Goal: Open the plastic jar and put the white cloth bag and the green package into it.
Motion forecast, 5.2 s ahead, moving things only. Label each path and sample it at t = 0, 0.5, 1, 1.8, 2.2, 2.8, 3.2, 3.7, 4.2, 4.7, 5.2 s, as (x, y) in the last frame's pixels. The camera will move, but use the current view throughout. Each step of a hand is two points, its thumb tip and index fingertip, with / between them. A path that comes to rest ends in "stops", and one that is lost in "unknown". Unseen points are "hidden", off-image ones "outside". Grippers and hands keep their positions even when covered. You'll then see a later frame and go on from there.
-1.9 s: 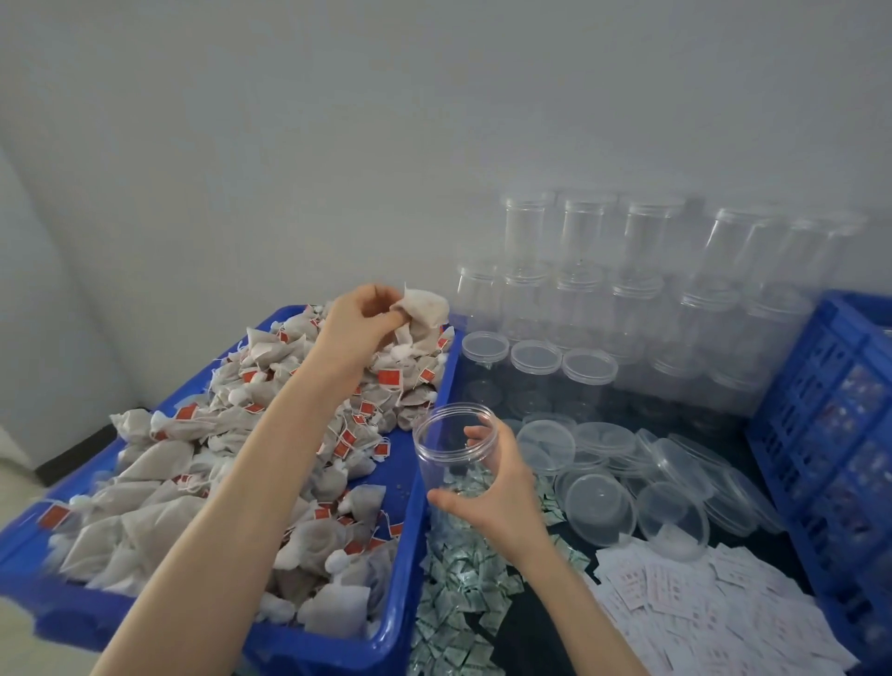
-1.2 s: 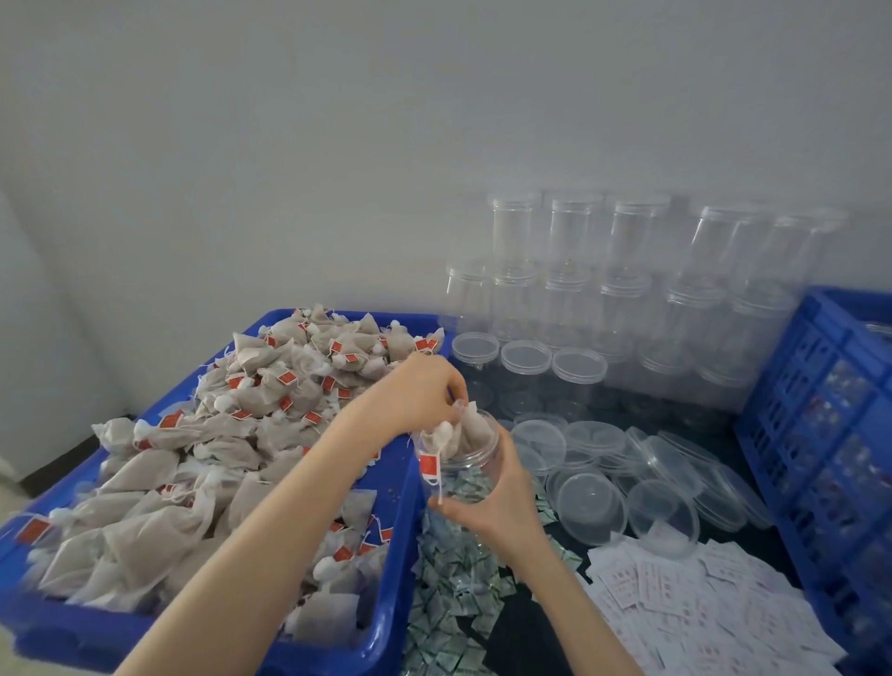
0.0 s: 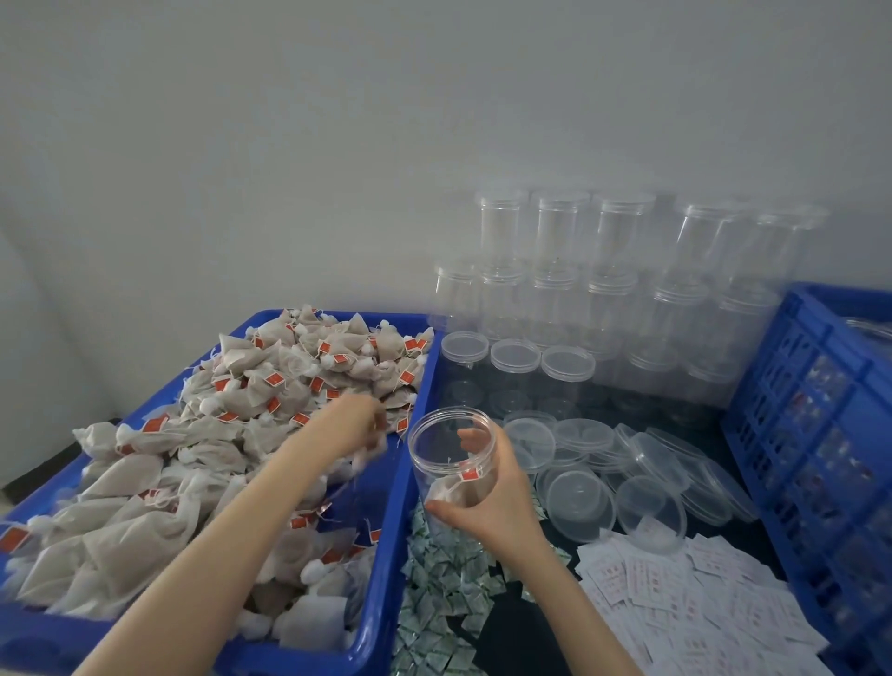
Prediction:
clear plastic jar: (453, 464) (445, 468) (451, 467) (457, 465) (462, 468) (451, 474) (447, 485) (451, 474) (460, 475) (458, 477) (497, 477)
white cloth bag with red tag: (365, 449) (439, 373) (459, 475) (463, 477) (470, 478) hidden hidden hidden hidden hidden hidden
white cloth bag with red tag: hidden hidden hidden hidden (368, 449) (450, 412) (451, 481) (462, 471) (471, 474) (469, 475) hidden
white cloth bag with red tag: hidden hidden hidden hidden (308, 488) (308, 488) (315, 487) (323, 487) (331, 486) (452, 391) (507, 467)
left hand: (375, 436)/(381, 429) (435, 362)/(450, 346) (456, 429)/(480, 432) (348, 465)/(339, 454) (377, 439)/(369, 440) (440, 390)/(441, 396) (458, 456)/(462, 466) (319, 493)/(328, 468) (344, 473)/(344, 464) (440, 380)/(443, 373) (493, 451)/(501, 448)
right hand: (421, 508)/(459, 425) (413, 509)/(453, 422) (421, 504)/(456, 418) (426, 506)/(464, 423) (431, 509)/(465, 428) (418, 509)/(455, 431) (414, 524)/(447, 430) (421, 513)/(460, 429) (426, 517)/(469, 430) (426, 524)/(469, 432) (457, 511)/(502, 429)

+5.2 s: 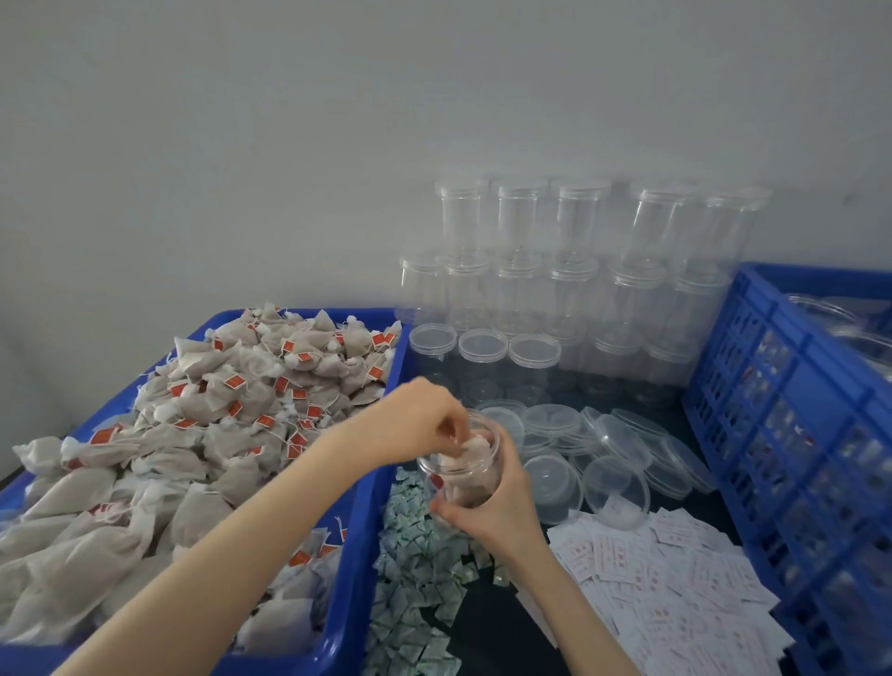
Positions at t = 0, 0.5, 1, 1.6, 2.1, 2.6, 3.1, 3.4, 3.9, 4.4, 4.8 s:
clear plastic jar: (463, 467) (489, 461) (525, 458) (535, 462) (554, 471) (625, 464) (650, 468) (658, 460) (655, 463) (652, 466) (643, 466)
white cloth bag with red tag: (468, 456) (496, 465) (535, 463) (546, 467) (567, 473) (644, 469) (670, 475) (678, 469) (676, 471) (673, 474) (661, 474)
small green packet: hidden hidden hidden (449, 470) (546, 439) hidden hidden hidden hidden hidden hidden
white paper slip with red print: hidden hidden hidden hidden hidden hidden hidden hidden (585, 525) (578, 457) (617, 367)
left hand: (459, 441)/(466, 437) (485, 407)/(493, 416) (430, 496)/(440, 472) (421, 474)/(427, 464) (556, 447)/(554, 427) (569, 417)/(571, 414) (613, 552)/(598, 536) (591, 519)/(586, 521) (588, 511)/(586, 509) (568, 448)/(566, 446) (595, 359)/(595, 348)
right hand: (424, 503)/(467, 418) (449, 497)/(497, 424) (487, 490)/(535, 421) (496, 502)/(544, 423) (511, 504)/(561, 423) (579, 494)/(634, 424) (602, 496)/(668, 423) (611, 490)/(677, 419) (608, 490)/(672, 420) (603, 497)/(671, 427) (591, 501)/(654, 429)

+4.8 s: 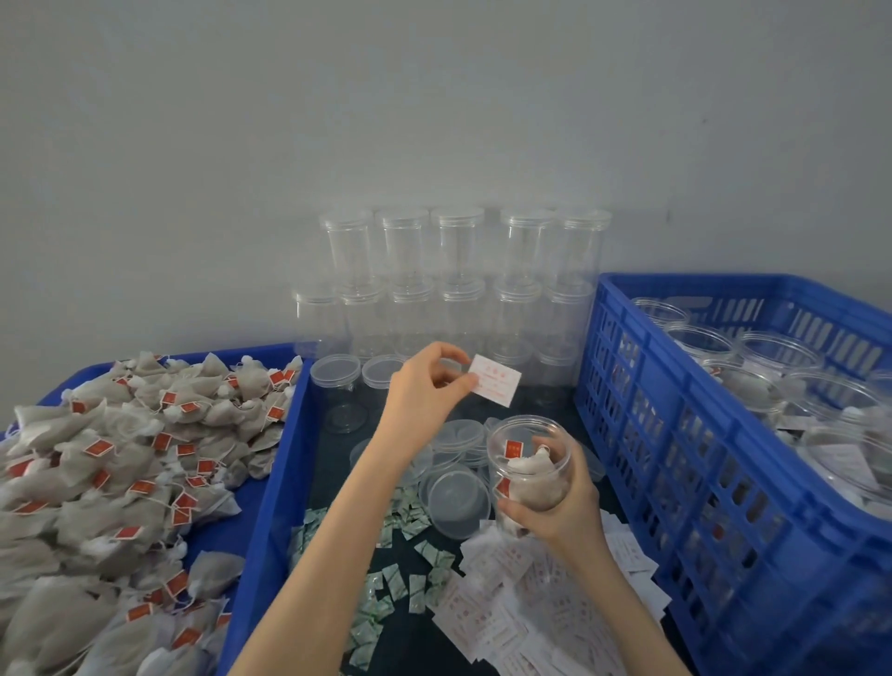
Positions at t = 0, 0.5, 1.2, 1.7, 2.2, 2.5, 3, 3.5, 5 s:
clear plastic jar: (528, 468) (523, 466) (523, 467) (517, 474) (531, 459) (541, 440) (544, 430) (573, 374) (730, 308)
white cloth bag with red tag: (534, 474) (527, 477) (527, 481) (521, 485) (540, 471) (555, 446) (558, 432) (582, 374) hidden
white paper slip with red print: (493, 381) (517, 434) (519, 454) (517, 464) (528, 445) (532, 420) (536, 411) (571, 342) hidden
left hand: (474, 376)/(472, 365) (506, 423)/(501, 415) (507, 419)/(535, 431) (498, 438)/(523, 452) (525, 429)/(529, 390) (560, 453)/(529, 382) (573, 447)/(546, 383) (571, 425)/(521, 356) (529, 454)/(549, 448)
right hand: (488, 510)/(534, 432) (483, 503)/(525, 423) (482, 499)/(525, 422) (475, 513)/(517, 433) (494, 493)/(538, 415) (505, 472)/(553, 394) (518, 425)/(555, 368) (552, 348)/(582, 303) (707, 285)/(746, 289)

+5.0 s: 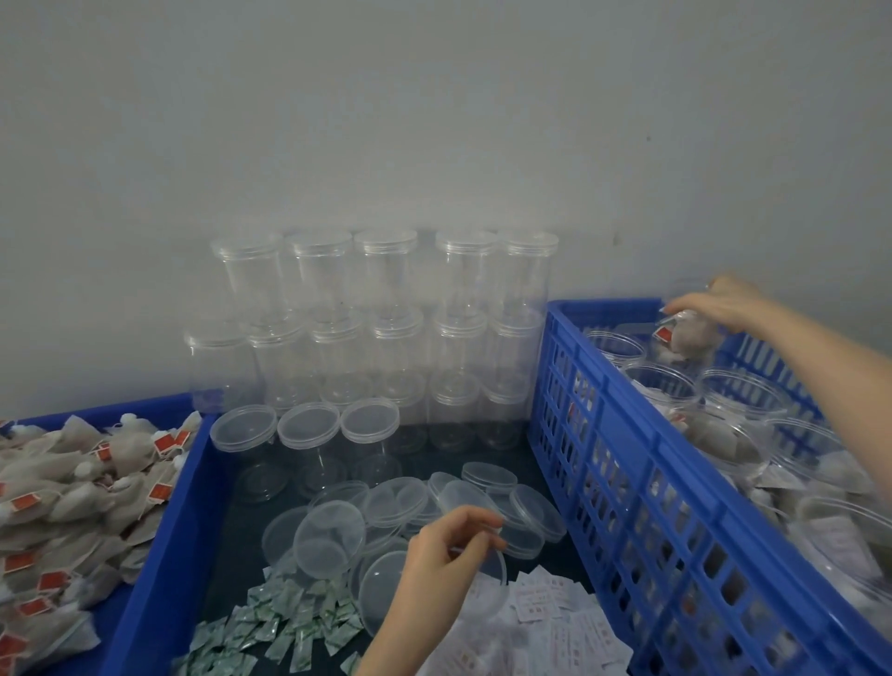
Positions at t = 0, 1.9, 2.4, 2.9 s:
left hand: (478, 535)/(503, 528) (449, 463)/(473, 451) (449, 453)/(471, 441) (429, 442)/(452, 429)

